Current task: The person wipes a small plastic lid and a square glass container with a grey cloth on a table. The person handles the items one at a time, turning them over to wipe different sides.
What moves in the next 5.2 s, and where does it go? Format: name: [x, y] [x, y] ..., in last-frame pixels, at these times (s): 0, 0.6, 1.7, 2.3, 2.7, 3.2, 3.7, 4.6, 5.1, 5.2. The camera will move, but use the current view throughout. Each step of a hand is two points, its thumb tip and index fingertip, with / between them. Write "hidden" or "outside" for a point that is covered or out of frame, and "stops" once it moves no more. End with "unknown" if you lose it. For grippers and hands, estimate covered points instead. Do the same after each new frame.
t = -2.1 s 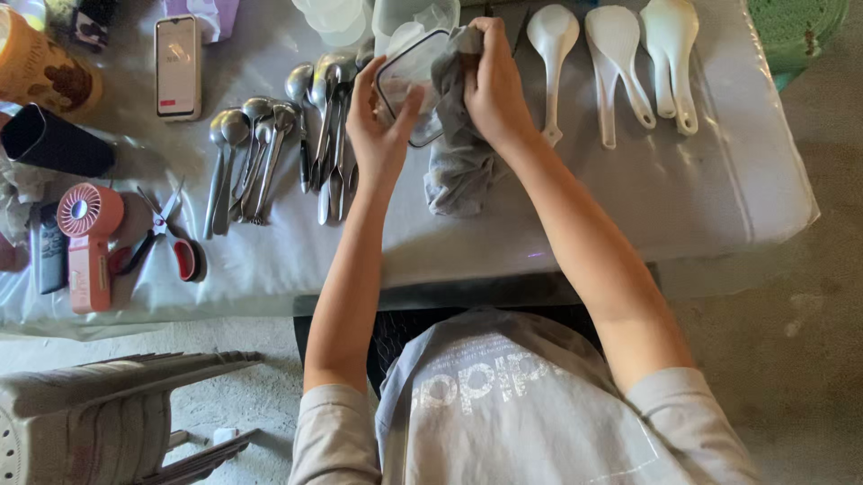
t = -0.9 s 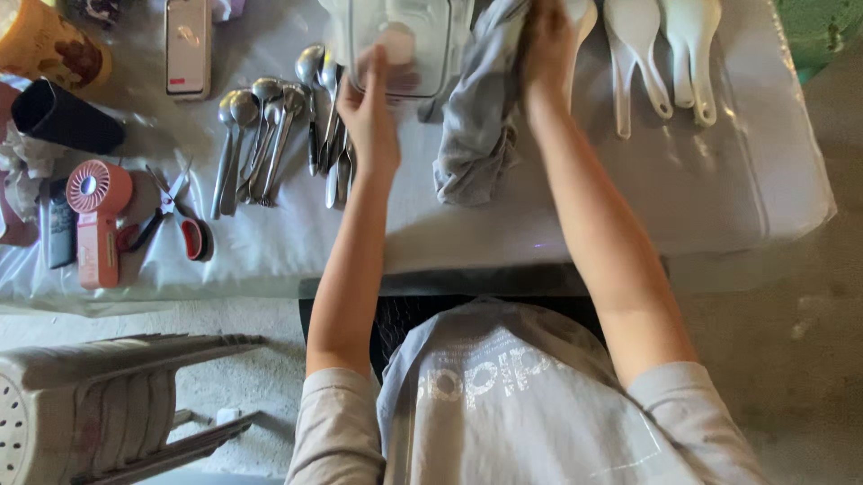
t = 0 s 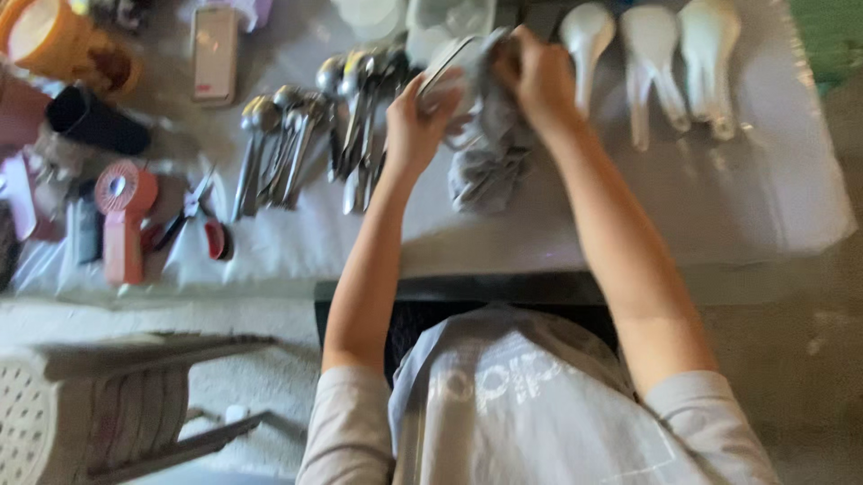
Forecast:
clear square plastic lid with dark rim: [456, 89] [453, 91] [496, 84] [446, 66] [454, 93] [437, 100] [444, 113] [448, 113] [435, 84] [436, 83]
grey cloth: [489, 135] [492, 142] [504, 137] [501, 120] [499, 119] [486, 138] stops
left hand: [452, 99]/[449, 76] [441, 78]/[427, 56] [484, 93]/[484, 78] [421, 62]/[424, 49] [442, 76]/[438, 77] [435, 73]/[419, 76] [451, 85]/[435, 87] [452, 83]/[435, 87] [424, 74]/[423, 73] [424, 75]/[425, 75]
right hand: [498, 52]/[507, 49] [498, 62]/[507, 65] [557, 11]/[556, 25] [554, 2]/[530, 23] [524, 31]/[520, 36] [475, 75]/[472, 39] [484, 48]/[500, 24] [483, 36]/[494, 37] [479, 50]/[473, 47] [474, 48]/[470, 50]

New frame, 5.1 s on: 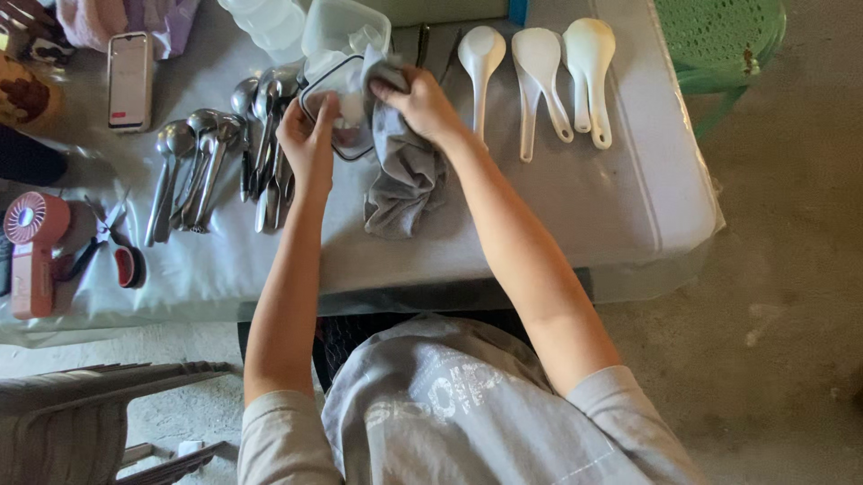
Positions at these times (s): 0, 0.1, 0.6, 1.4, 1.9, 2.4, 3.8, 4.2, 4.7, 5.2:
clear square plastic lid with dark rim: [344, 108] [345, 107] [343, 108] [330, 80] [344, 84] [375, 93] [380, 119] [378, 119] [368, 90] [371, 118]
grey cloth: [402, 159] [402, 156] [404, 157] [415, 139] [409, 145] [412, 154] [403, 151] [426, 145] [414, 143] [436, 107]
left hand: [331, 99]/[332, 99] [331, 100]/[333, 100] [327, 95]/[330, 102] [314, 71]/[309, 72] [323, 72]/[325, 73] [354, 86]/[340, 69] [384, 96]/[367, 92] [381, 93]/[372, 96] [346, 83]/[339, 70] [362, 101]/[354, 91]
right hand: [377, 74]/[376, 72] [374, 72]/[375, 75] [384, 99]/[375, 74] [453, 35]/[441, 66] [410, 64]/[401, 38] [431, 57]/[431, 47] [410, 52]/[418, 60] [442, 45]/[435, 53] [420, 60]/[415, 46] [456, 57]/[450, 51]

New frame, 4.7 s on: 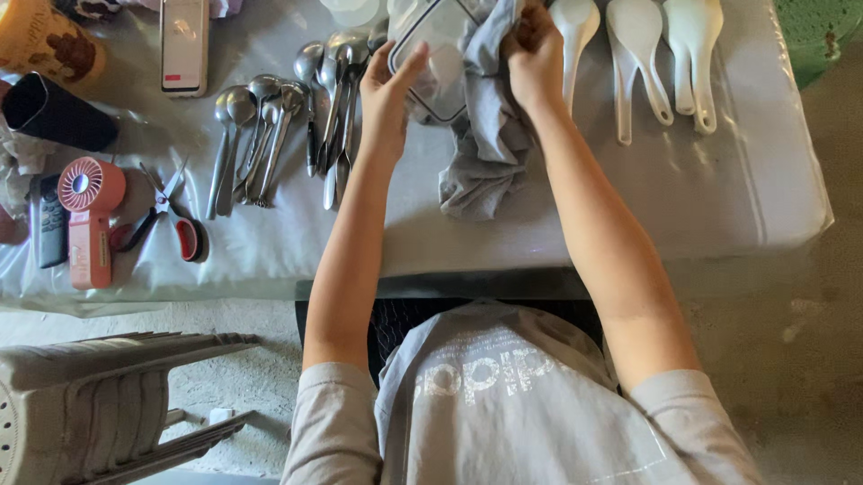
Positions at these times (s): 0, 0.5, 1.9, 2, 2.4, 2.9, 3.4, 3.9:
clear square plastic lid with dark rim: [438, 59] [441, 91] [451, 75] [450, 75] [460, 84] [444, 78] [422, 72] [443, 43]
grey cloth: [488, 124] [517, 84] [479, 148] stops
left hand: [419, 50]/[409, 34] [435, 72]/[424, 59] [424, 49]/[428, 56] [426, 48]/[429, 57] [438, 62]/[433, 76] [417, 51]/[410, 84] [403, 53]/[393, 43] [440, 79]/[453, 65]
right hand: [498, 28]/[496, 11] [538, 27]/[531, 19] [499, 11]/[500, 50] [499, 11]/[501, 55] [502, 18]/[514, 42] [484, 37]/[484, 35] outside [501, 11]/[469, 6]

